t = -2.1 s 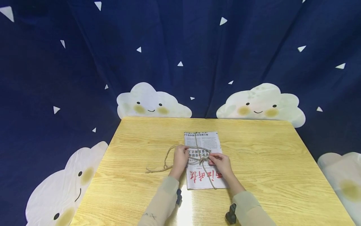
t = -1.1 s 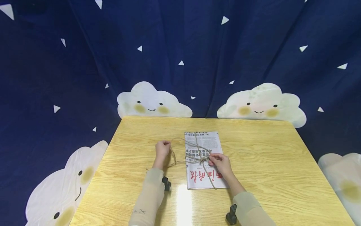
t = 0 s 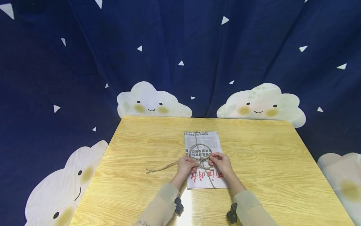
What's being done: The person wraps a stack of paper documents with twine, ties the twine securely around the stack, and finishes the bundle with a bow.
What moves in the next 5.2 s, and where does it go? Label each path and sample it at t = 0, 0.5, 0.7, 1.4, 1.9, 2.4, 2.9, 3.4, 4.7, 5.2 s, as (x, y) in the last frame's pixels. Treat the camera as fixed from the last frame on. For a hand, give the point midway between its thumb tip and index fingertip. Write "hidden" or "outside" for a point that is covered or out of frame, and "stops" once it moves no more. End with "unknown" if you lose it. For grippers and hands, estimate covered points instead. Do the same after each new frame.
left hand: (199, 164) (190, 152) (191, 150) (191, 155) (196, 162) (194, 157) (194, 151) (192, 154) (200, 151) (198, 154)

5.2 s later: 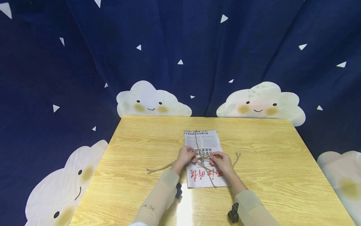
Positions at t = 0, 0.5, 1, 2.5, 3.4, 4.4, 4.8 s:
right hand: (212, 156) (212, 155) (212, 155) (206, 164) (230, 164) (221, 144) (212, 145)

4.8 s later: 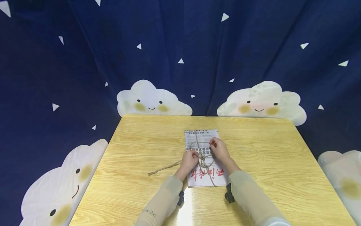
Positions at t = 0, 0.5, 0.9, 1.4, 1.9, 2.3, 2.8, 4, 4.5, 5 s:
left hand: (199, 157) (199, 156) (202, 151) (201, 154) (201, 157) (201, 157) (208, 156) (205, 162) (202, 159) (192, 155)
right hand: (212, 145) (215, 148) (214, 163) (210, 151) (208, 151) (212, 163) (213, 169) (215, 168) (216, 161) (219, 158)

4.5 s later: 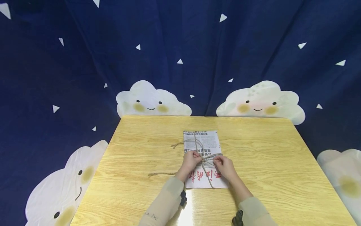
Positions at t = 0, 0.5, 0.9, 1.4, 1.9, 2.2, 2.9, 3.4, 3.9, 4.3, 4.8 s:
brown twine: (204, 159) (202, 157) (200, 155) stops
stack of folded newspapers: (204, 159) (203, 158) (204, 156) (203, 153) stops
left hand: (202, 158) (192, 154) (186, 153) stops
right hand: (215, 160) (218, 158) (220, 154) (222, 152) (222, 150) (223, 147) (222, 148) (220, 146) (212, 150) (207, 150) (209, 155)

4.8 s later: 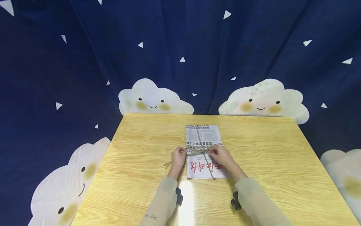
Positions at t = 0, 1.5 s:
left hand: (187, 150) (178, 102)
right hand: (211, 153) (246, 98)

